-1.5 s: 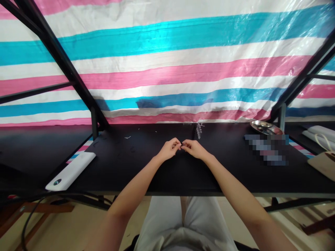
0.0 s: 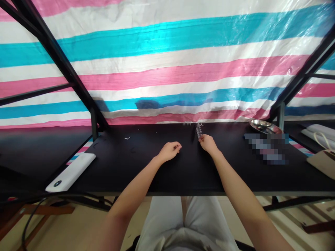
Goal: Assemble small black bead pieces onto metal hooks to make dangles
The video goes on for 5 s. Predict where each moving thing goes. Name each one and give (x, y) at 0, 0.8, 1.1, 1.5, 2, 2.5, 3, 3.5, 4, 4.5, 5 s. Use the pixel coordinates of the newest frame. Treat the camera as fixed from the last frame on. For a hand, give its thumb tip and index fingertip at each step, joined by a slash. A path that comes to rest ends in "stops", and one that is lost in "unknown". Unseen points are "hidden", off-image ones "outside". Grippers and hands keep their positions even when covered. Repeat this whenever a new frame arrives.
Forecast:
small black bead piece: hidden hidden hidden (193, 138) (193, 139) (175, 140) (175, 139) (178, 139) (180, 141) stops
small metal hook: hidden hidden (200, 141) (200, 141) (200, 141) (198, 141) (191, 140) (186, 142) stops
left hand: (181, 147)/(182, 149) (180, 147)/(180, 149) (179, 147)/(180, 147) (189, 147)/(191, 138) (193, 142)/(192, 137) (177, 141)/(176, 138) (177, 140)/(177, 138) (179, 141)/(179, 139) (180, 142)/(180, 140) (180, 142)/(179, 139) (182, 144)/(180, 141)
right hand: (200, 140)/(199, 140) (199, 143)/(201, 140) (199, 143)/(201, 140) (199, 142)/(201, 140) (199, 142)/(201, 140) (198, 141)/(201, 141) (194, 146)/(194, 145) (189, 146)/(190, 145) (190, 145)/(190, 144) (188, 142)/(187, 141) (186, 144)/(183, 139)

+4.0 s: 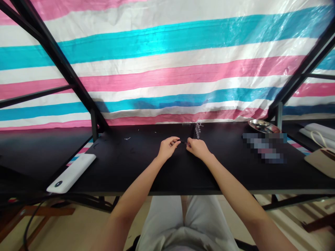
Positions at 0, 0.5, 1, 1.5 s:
right hand: (189, 145)/(189, 144) (187, 142)/(186, 141) (185, 144)/(182, 138) (185, 144)/(181, 137)

